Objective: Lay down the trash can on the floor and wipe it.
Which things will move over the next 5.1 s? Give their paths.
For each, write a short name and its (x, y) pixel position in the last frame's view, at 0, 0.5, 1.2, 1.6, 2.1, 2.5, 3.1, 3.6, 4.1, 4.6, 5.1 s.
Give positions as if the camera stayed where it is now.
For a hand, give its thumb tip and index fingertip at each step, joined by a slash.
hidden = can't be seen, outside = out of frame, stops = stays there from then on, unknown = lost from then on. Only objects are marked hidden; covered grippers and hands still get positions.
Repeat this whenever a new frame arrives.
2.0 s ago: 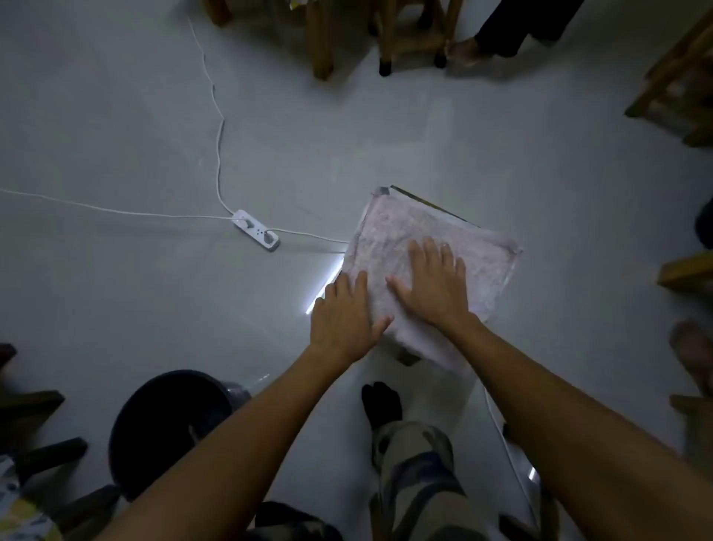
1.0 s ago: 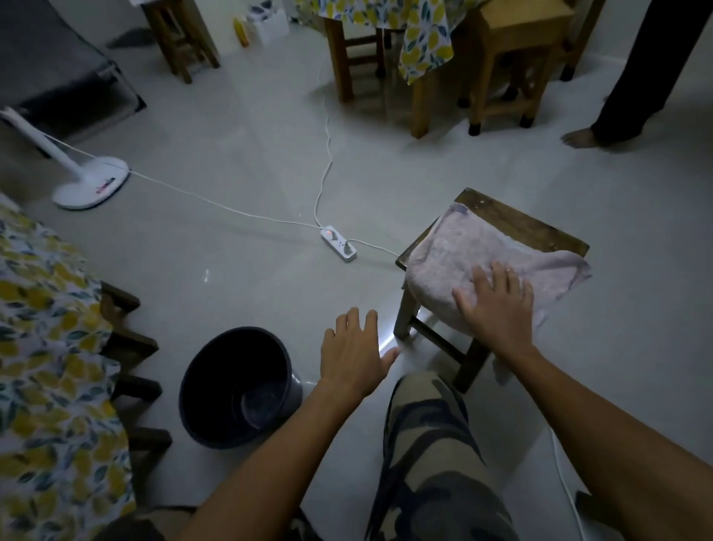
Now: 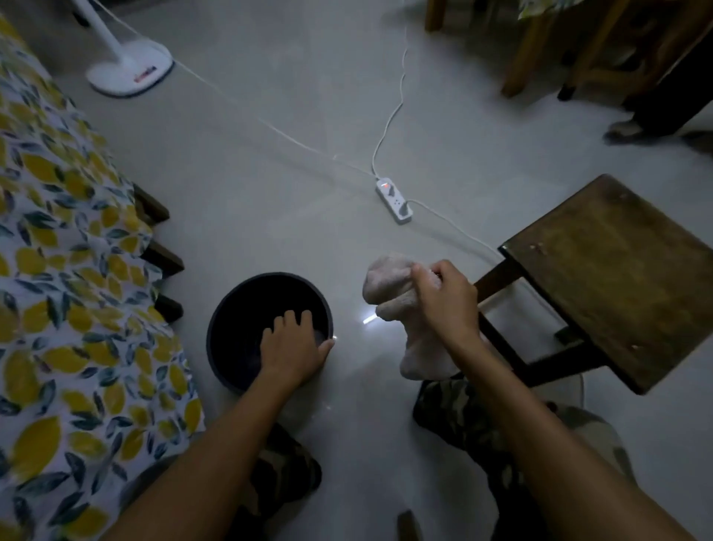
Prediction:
pale pink towel: (410, 312) (406, 322) (414, 304) (406, 308) (365, 304) (342, 311) (346, 321) (335, 318) (355, 319) (362, 328) (377, 377)
black plastic trash can: (270, 332) (269, 338) (302, 328) (335, 340) (326, 334) (333, 333) (330, 337) (330, 335) (327, 333) (324, 338) (329, 368)
left hand: (334, 336)/(306, 315) (334, 328)/(328, 293) (297, 318)/(298, 290) (298, 343)/(298, 316) (320, 357)/(295, 295) (318, 361)/(298, 294) (318, 359)/(296, 293) (320, 365)/(297, 296) (316, 353)/(297, 285) (321, 372)/(298, 302) (327, 344)/(285, 314)
right hand: (421, 265)/(420, 281) (409, 302)/(405, 310) (422, 275)/(415, 281) (415, 276)/(409, 287) (364, 295)/(360, 306) (317, 335)/(327, 324) (327, 305)/(335, 290) (307, 332)/(308, 308) (327, 342)/(336, 318) (357, 292)/(369, 286) (381, 353)/(389, 346)

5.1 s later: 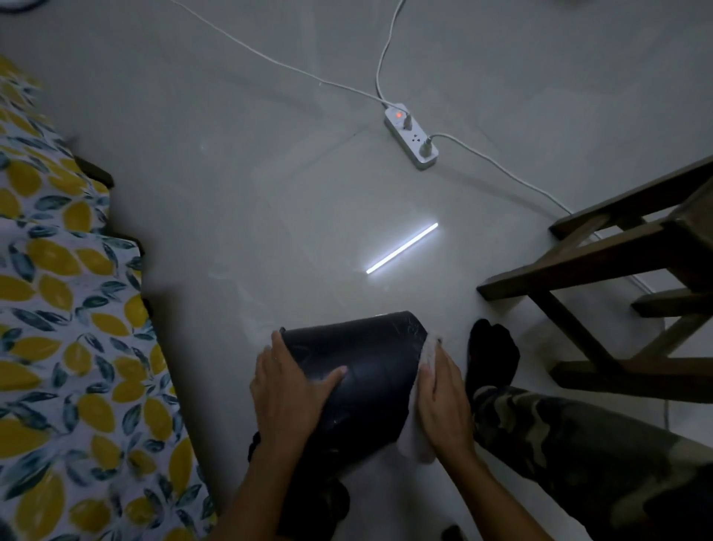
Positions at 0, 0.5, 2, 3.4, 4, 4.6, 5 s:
pale pink towel: (420, 402) (404, 344) (400, 329) (348, 328) (388, 325) (436, 363) (417, 325)
black plastic trash can: (351, 385) (339, 316) (340, 334) (343, 328) (337, 341) (358, 364) (335, 316)
left hand: (349, 371)/(283, 328) (326, 354)/(269, 309) (346, 380)/(292, 291) (340, 345)/(293, 299) (360, 393)/(296, 309) (342, 337)/(267, 315) (328, 315)/(260, 286)
right hand: (424, 370)/(431, 353) (420, 328)/(427, 306) (387, 304)/(393, 277) (305, 350)/(304, 329) (376, 272)/(373, 266) (457, 307)/(452, 296) (439, 285)/(432, 278)

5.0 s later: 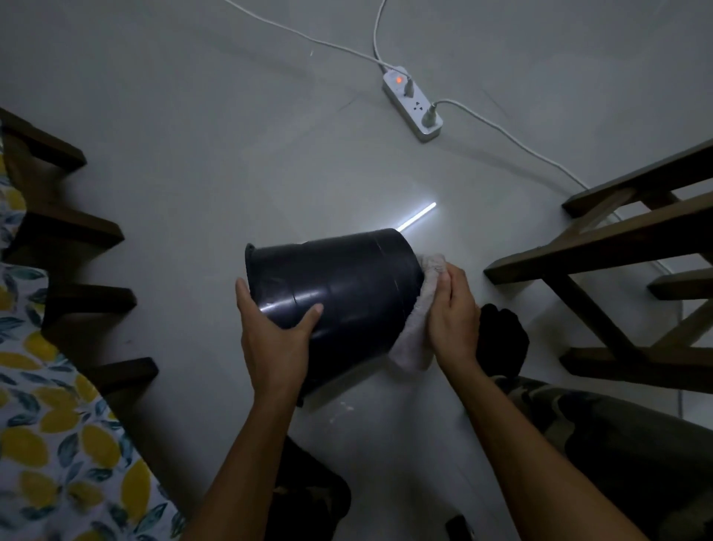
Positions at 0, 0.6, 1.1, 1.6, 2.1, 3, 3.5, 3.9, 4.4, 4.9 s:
pale pink towel: (422, 315) (434, 349) (351, 326) (367, 318) (358, 358) (353, 338) (391, 320) (384, 334) (432, 382) (416, 370)
black plastic trash can: (332, 307) (343, 330) (346, 340) (345, 345) (355, 352) (353, 351) (348, 360) (346, 360) (362, 381) (376, 411)
left hand: (323, 306)/(245, 274) (348, 387)/(262, 352) (347, 379)/(284, 288) (349, 391)/(277, 310) (350, 386)/(299, 344) (378, 418)/(295, 345) (376, 431)/(297, 348) (384, 435)/(296, 357) (385, 437)/(318, 370) (393, 422)/(299, 348)
right hand: (448, 270)/(439, 262) (462, 323)/(458, 300) (351, 356)/(350, 314) (332, 297)/(332, 270) (319, 405)/(319, 361) (310, 328)/(309, 302) (372, 359)/(364, 321) (352, 290)/(354, 272) (432, 344)/(445, 317) (388, 417)/(383, 372)

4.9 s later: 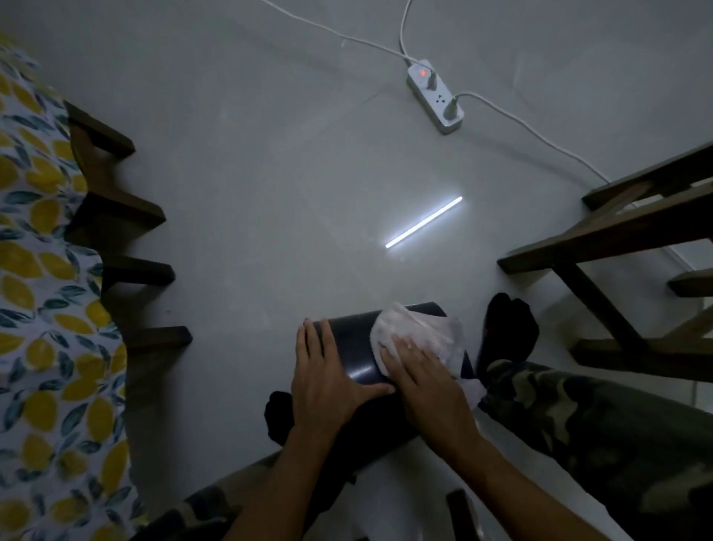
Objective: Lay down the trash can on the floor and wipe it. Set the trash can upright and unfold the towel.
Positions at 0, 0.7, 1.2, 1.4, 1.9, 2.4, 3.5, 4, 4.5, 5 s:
pale pink towel: (423, 346) (438, 366) (458, 325) (463, 324) (463, 343) (461, 362) hidden hidden hidden hidden
black plastic trash can: (384, 379) (378, 386) (328, 307) (309, 294) (323, 323) (335, 312) stops
left hand: (398, 387)/(317, 319) (359, 352)/(312, 353) (357, 320)/(348, 293) (364, 348)/(373, 311) (391, 378)/(390, 336) (433, 267)/(451, 303) unknown
right hand: (395, 386)/(393, 346) (443, 306)/(450, 292) (460, 304)/(478, 283) (483, 296)/(489, 284) (480, 313)/(480, 301) (452, 322)/(446, 306) unknown

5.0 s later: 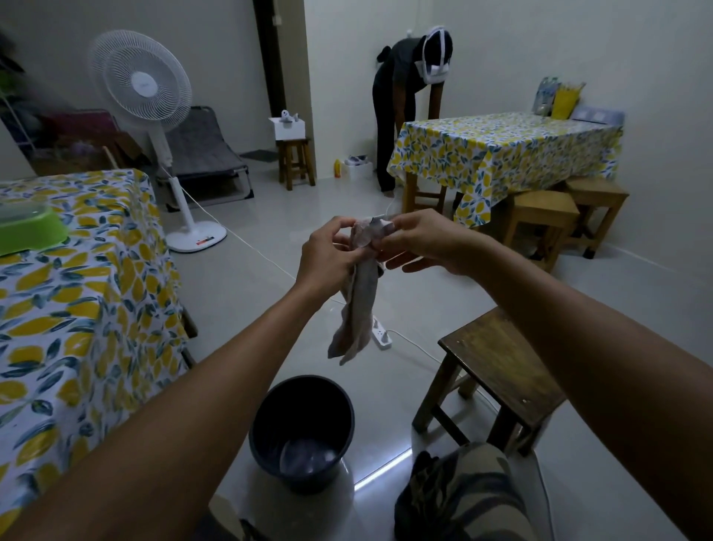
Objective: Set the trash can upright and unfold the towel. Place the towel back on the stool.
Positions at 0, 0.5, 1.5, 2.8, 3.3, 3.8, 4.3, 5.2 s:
pale pink towel: (359, 292) (374, 300) (393, 316) (503, 346) (493, 362) (519, 351) (510, 364) (510, 365)
left hand: (375, 241)/(361, 223) (375, 245)/(373, 229) (375, 250)/(384, 255) (442, 279)/(446, 287) (432, 270)/(428, 278) (476, 287)/(476, 292) (493, 297)/(487, 302) (516, 355)/(516, 343)
right hand: (379, 243)/(377, 239) (384, 245)/(384, 241) (410, 267)/(420, 268) (580, 342)/(580, 314) (584, 351)/(589, 328) (585, 362)/(599, 353) (585, 364)/(600, 357) (521, 361)/(534, 355)

